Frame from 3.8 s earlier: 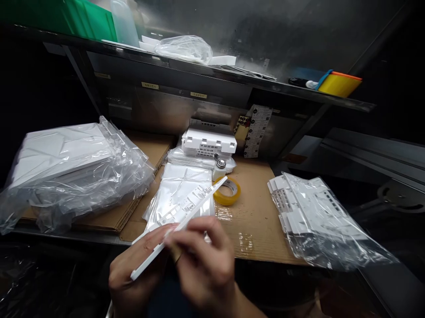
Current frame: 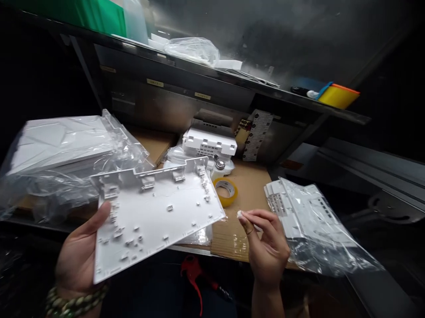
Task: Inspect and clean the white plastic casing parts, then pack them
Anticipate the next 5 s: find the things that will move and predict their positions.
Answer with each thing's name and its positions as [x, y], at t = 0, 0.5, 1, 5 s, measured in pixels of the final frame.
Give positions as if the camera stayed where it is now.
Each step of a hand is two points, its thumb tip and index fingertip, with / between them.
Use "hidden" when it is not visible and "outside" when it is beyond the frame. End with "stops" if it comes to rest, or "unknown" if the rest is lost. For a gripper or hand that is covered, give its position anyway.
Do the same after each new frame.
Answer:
white plastic casing panel: [156, 215] [153, 229] [167, 244] [131, 317]
small white wipe: [240, 215] [227, 213] [231, 200] hidden
left hand: [110, 204]/[130, 190] [115, 219]/[133, 217] [121, 241]/[134, 217] unknown
right hand: [241, 220]/[241, 218] [230, 220]/[227, 218] [234, 201]/[231, 199] [204, 294]/[182, 279]

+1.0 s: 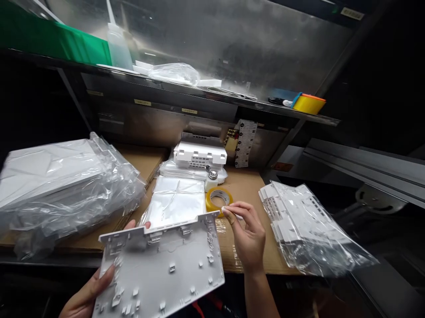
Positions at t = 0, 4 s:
white plastic casing panel: [163, 265] outside
right hand: [226, 211]/[224, 209] [203, 315]/[180, 303]

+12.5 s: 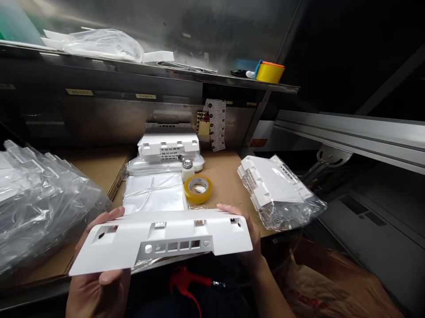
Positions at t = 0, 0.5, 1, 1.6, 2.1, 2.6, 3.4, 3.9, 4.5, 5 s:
white plastic casing panel: [165, 238] [156, 249] [129, 243] [122, 241] [121, 249] [127, 249] [131, 253] [139, 247] [149, 238] [161, 240]
small white wipe: hidden hidden hidden [201, 191] [132, 251] [166, 226] [196, 205] [205, 201] [214, 203] [223, 203]
right hand: [225, 229]/[227, 208] [213, 213]/[204, 200] [190, 187]/[194, 182] [202, 197]/[203, 188] [143, 250]/[133, 252] [172, 229]/[168, 227] [201, 210]/[198, 206] [210, 204]/[207, 200] [213, 196]/[210, 199] [222, 203]/[220, 202]

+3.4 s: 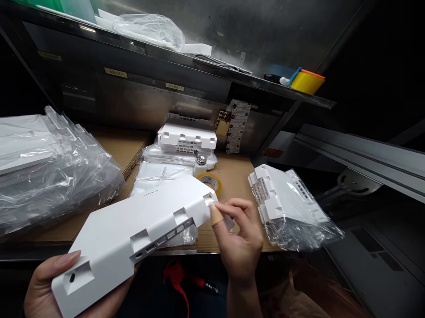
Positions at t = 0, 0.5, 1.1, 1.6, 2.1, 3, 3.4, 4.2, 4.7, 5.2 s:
white plastic casing panel: [138, 237] [147, 232] [160, 226] [170, 231] [157, 219] [153, 209] [142, 213] hidden hidden [151, 250]
small white wipe: [213, 204] [222, 202] [227, 206] [236, 207] [211, 211] [148, 252] [129, 273] [206, 209] [218, 199] [209, 191]
right hand: [217, 210]/[215, 206] [226, 206]/[224, 201] [228, 198]/[223, 200] [236, 207]/[233, 206] [214, 218]/[213, 207] [156, 255]/[147, 252] [136, 276]/[123, 275] [214, 211]/[209, 208] [224, 202]/[220, 197] [219, 195]/[215, 191]

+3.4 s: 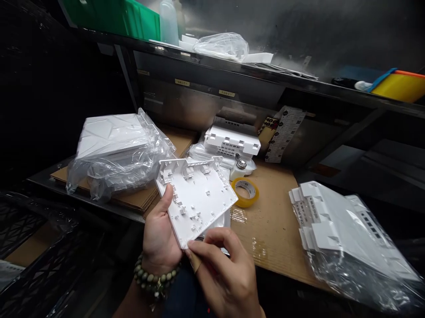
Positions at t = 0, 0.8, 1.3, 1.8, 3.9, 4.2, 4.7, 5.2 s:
white plastic casing panel: [195, 200] hidden hidden [195, 234] hidden hidden hidden [188, 293]
small white wipe: [190, 246] [250, 212] [266, 205] [255, 195] hidden hidden hidden hidden
red air blow gun: [210, 270] [210, 270] [210, 270] [210, 270] hidden hidden [193, 292] [202, 289]
right hand: [194, 251]/[187, 245] [259, 216]/[254, 211] [272, 211]/[269, 204] [266, 202]/[261, 197] unknown

